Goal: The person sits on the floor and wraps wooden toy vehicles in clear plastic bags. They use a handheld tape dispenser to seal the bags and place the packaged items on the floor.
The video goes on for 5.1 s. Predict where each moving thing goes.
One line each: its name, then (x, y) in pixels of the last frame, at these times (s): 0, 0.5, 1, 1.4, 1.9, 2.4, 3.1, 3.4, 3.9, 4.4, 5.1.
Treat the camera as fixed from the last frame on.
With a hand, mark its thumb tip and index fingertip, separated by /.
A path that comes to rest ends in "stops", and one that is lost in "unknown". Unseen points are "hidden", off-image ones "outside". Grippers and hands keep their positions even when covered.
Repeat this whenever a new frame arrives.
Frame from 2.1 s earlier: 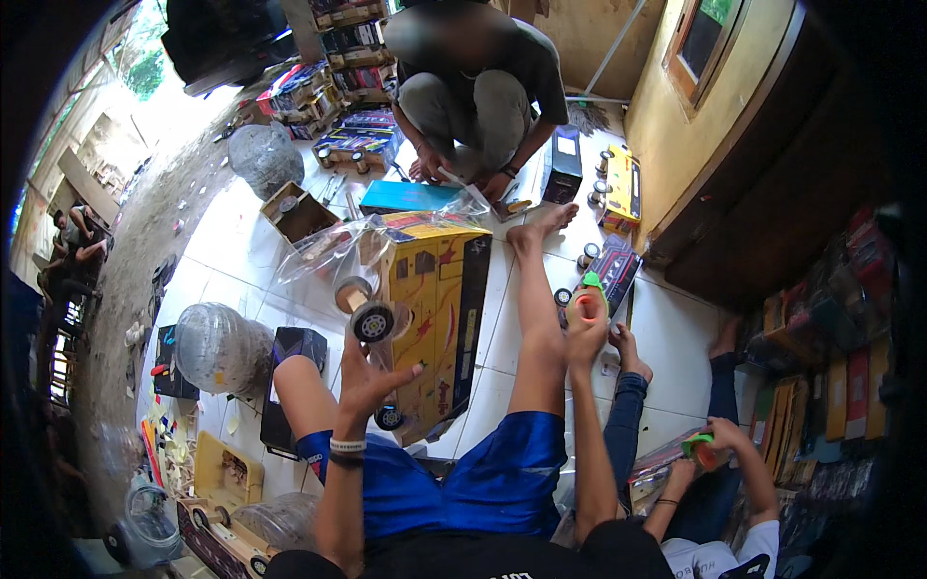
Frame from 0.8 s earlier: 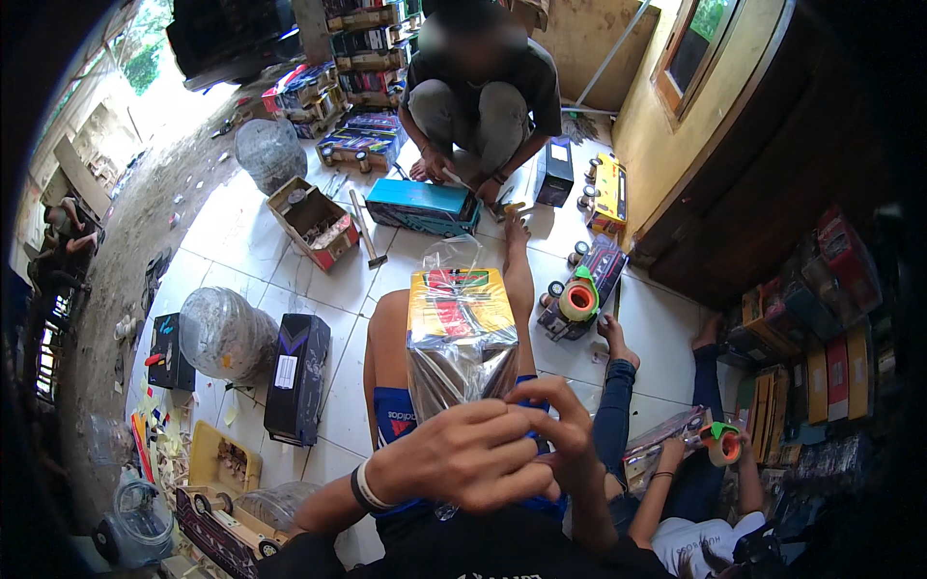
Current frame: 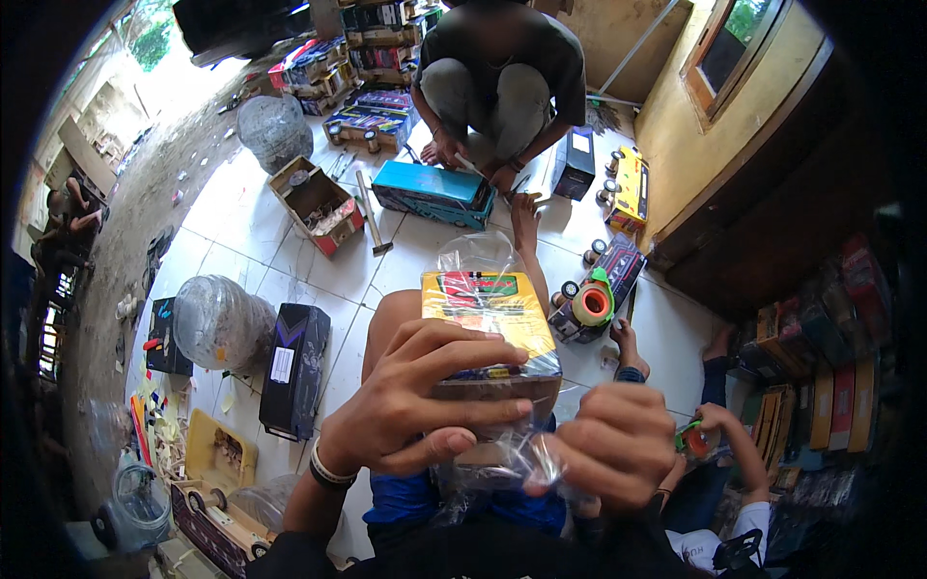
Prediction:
yellow wooden toy bus in clear plastic bag: (488, 355) (464, 340) (468, 338) (472, 347) (471, 357) (468, 342) (480, 367) (501, 390) (490, 395) (481, 379) (435, 383)
green and orange tape dispenser: (592, 303) (592, 303) (592, 303) (592, 303) (592, 303) (593, 303) (593, 180) (420, 279) (484, 282) (617, 326) (567, 349)
left hand: (476, 447)/(516, 410) (401, 362)/(461, 327) (477, 380)/(467, 348) (468, 362)/(465, 348) (448, 323)/(491, 301) (422, 263)/(482, 299) (489, 268)/(528, 302) (479, 262)/(512, 277) (489, 263)/(500, 290) (485, 256)/(516, 316) (440, 378)/(477, 361)
right hand: (531, 460)/(533, 441) (475, 321)/(495, 293) (482, 289)/(508, 298) (470, 282)/(497, 292) (447, 269)/(470, 284) (614, 281)/(618, 287) (626, 169)/(604, 136) (431, 261)/(380, 263) (503, 260)/(453, 268) (641, 327)/(638, 304) (588, 353)/(559, 339)

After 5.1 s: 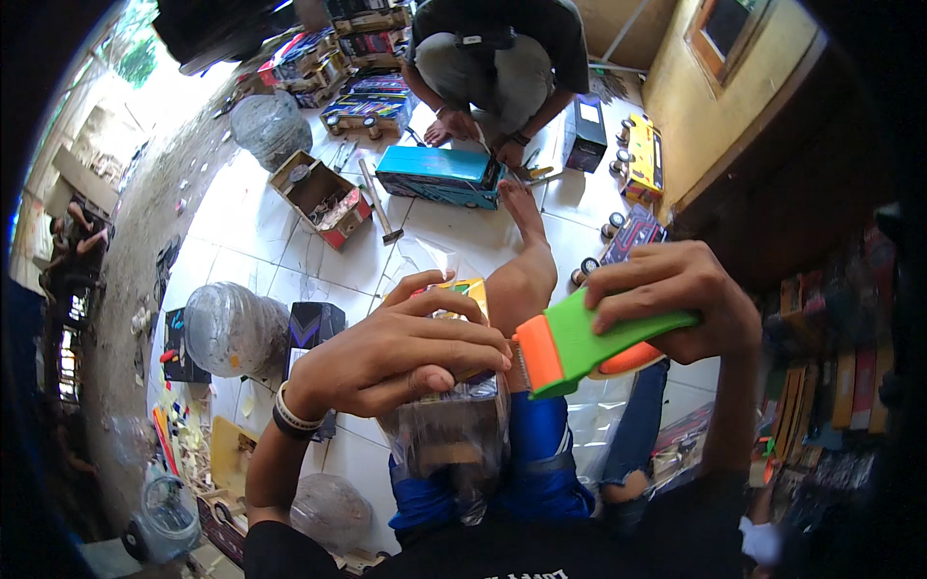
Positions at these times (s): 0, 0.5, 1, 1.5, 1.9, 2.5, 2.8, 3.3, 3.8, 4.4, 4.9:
yellow wooden toy bus in clear plastic bag: (452, 391) (442, 408) (416, 394) (421, 389) (432, 410) (473, 375) (478, 378) (486, 384) (470, 368) (468, 374) (440, 426)
green and orange tape dispenser: (594, 343) (614, 326) (628, 335) (638, 340) (630, 330) (524, 246) (399, 297) (411, 311) (607, 306) (589, 344) (582, 357)
left hand: (456, 387)/(497, 362) (476, 396)/(465, 394) (386, 257)/(390, 257) (418, 300)/(441, 284) (469, 463)/(423, 344) (542, 448)/(488, 350) (569, 448)/(514, 352) (558, 454)/(512, 366) (534, 448)/(486, 358) (516, 437)/(478, 333) (546, 414)/(476, 369)
right hand: (618, 348)/(586, 335) (629, 314)/(621, 289) (646, 338)/(650, 302) (647, 352)/(657, 312) (641, 343)/(652, 304) (559, 240)/(511, 187) (426, 257)/(365, 262) (436, 268)/(383, 298) (642, 308)/(609, 283) (651, 358)/(623, 355) (588, 350)/(591, 339)

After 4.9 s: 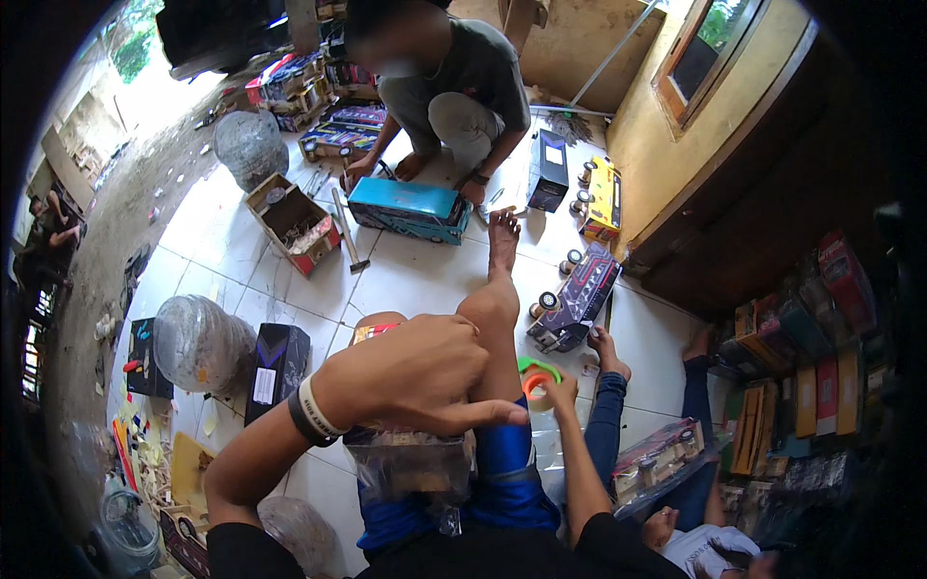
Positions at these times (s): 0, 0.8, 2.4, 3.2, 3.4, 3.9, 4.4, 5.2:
yellow wooden toy bus in clear plastic bag: (413, 434) (473, 402) (429, 419) (463, 422) (466, 430) (473, 431) stops
left hand: (512, 420)/(445, 383) (420, 432)/(419, 398) (343, 409)/(352, 420) (481, 405)/(456, 419) (473, 403)/(461, 409) (478, 407)/(480, 404) (497, 409)/(507, 411) (483, 408)/(482, 401)
right hand: (546, 379)/(548, 369) (562, 369)/(575, 346) (526, 331)/(502, 326) (468, 431)/(474, 417) (477, 423)/(481, 417) (496, 407)/(497, 397) (511, 396)/(513, 393) (497, 418)/(503, 418)

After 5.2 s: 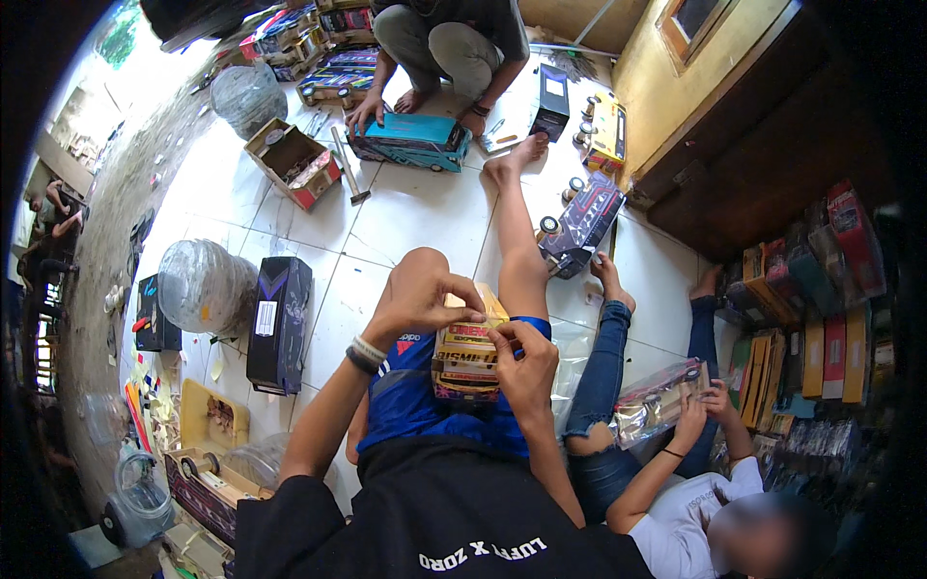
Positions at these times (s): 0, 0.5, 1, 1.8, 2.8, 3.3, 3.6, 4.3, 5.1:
yellow wooden toy bus in clear plastic bag: (471, 347) (471, 336) (462, 338) (464, 336) (455, 284) (457, 281) (460, 281) (452, 283) (464, 293)
left hand: (478, 320)/(477, 314) (478, 330)/(466, 317) (500, 372)/(461, 318) (487, 362)/(461, 311) (446, 313)/(458, 260) (457, 279)/(452, 252) (458, 269)/(451, 243) (448, 267)/(440, 249) (445, 273)/(444, 267)
right hand: (492, 331)/(499, 332) (480, 322)/(480, 316) (472, 321)/(467, 315) (468, 305)/(466, 291) (467, 276)/(462, 262) (452, 265)/(465, 249) (458, 262)/(469, 247) (452, 275)/(453, 265) (443, 270)/(449, 269)

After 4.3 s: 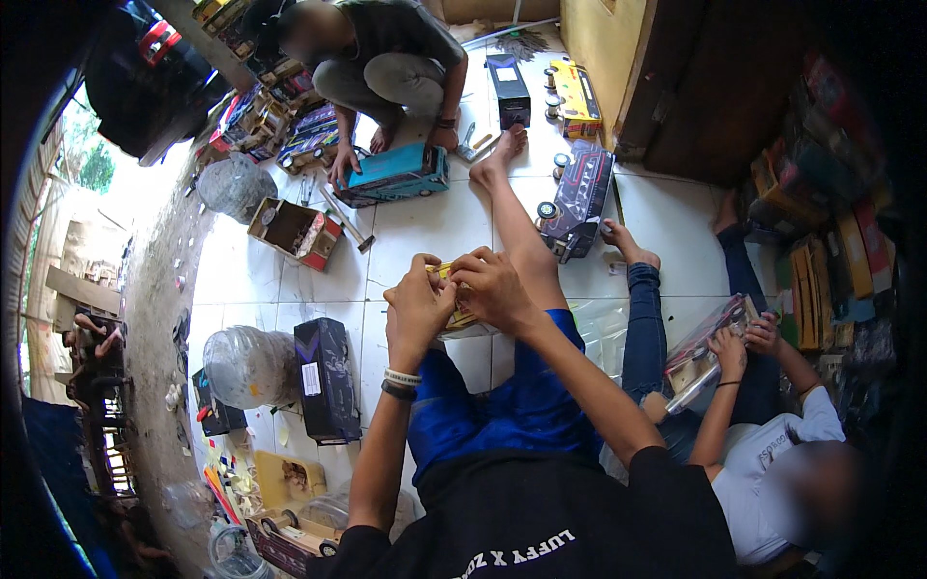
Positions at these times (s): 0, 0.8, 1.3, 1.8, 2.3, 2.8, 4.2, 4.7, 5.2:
left hand: (449, 288)/(437, 273) (447, 294)/(445, 289) (444, 291)/(437, 273) (451, 300)/(444, 279) (448, 301)/(450, 288) (444, 297)/(446, 292) (457, 320)/(449, 290) (448, 333)/(438, 296) (452, 333)/(444, 292)
right hand: (456, 294)/(454, 284) (448, 291)/(454, 288) (458, 301)/(458, 289) (458, 299)/(455, 289) (456, 300)/(455, 289) (459, 301)/(460, 292) (454, 290)/(463, 283) (580, 294)/(585, 293) (589, 294)/(601, 286)

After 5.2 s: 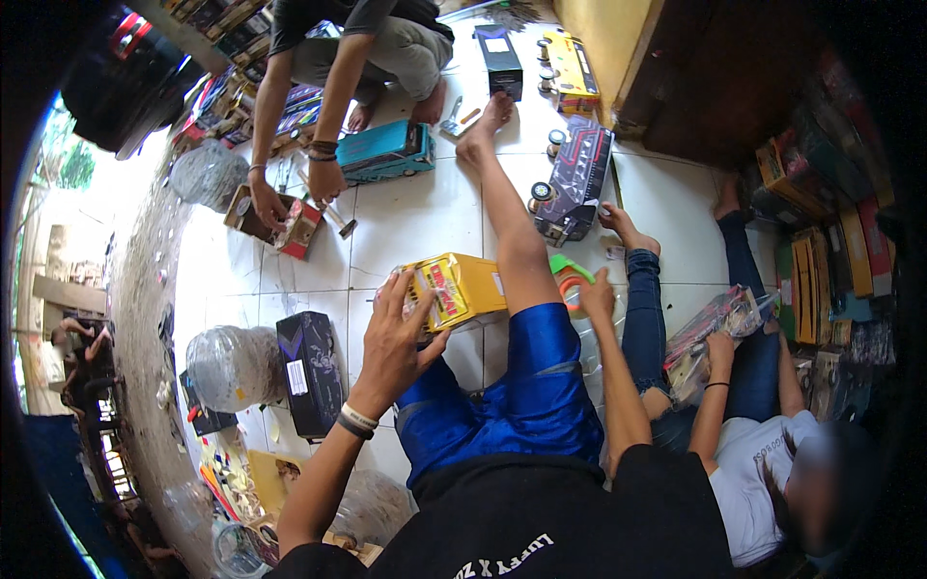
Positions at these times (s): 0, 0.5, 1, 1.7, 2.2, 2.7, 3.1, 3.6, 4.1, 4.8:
yellow wooden toy bus in clear plastic bag: (449, 292) (460, 284) (471, 281) (471, 286) (461, 289) (468, 290) (464, 290) (452, 285) (446, 293) (460, 288)
green and orange tape dispenser: (571, 287) (497, 212) (471, 214) (508, 307) (516, 349) (528, 375) (519, 376) (609, 339) (580, 294) (571, 284)
left hand: (442, 334)/(432, 291) (470, 320)/(459, 275) (482, 320)/(470, 273) (480, 328)/(475, 276) (479, 331)/(488, 284) (482, 331)/(496, 317) (465, 328)/(503, 326) (453, 347)/(482, 318) (520, 309)/(485, 258) (489, 361)/(489, 328)
right hand: (585, 278)/(597, 270) (507, 185)/(504, 182) (468, 192)/(468, 181) (526, 284)/(518, 253) (534, 353)/(531, 311) (533, 390)/(536, 352) (523, 390)/(520, 360) (622, 347)/(624, 311) (583, 298)/(587, 284) (572, 300)/(583, 285)

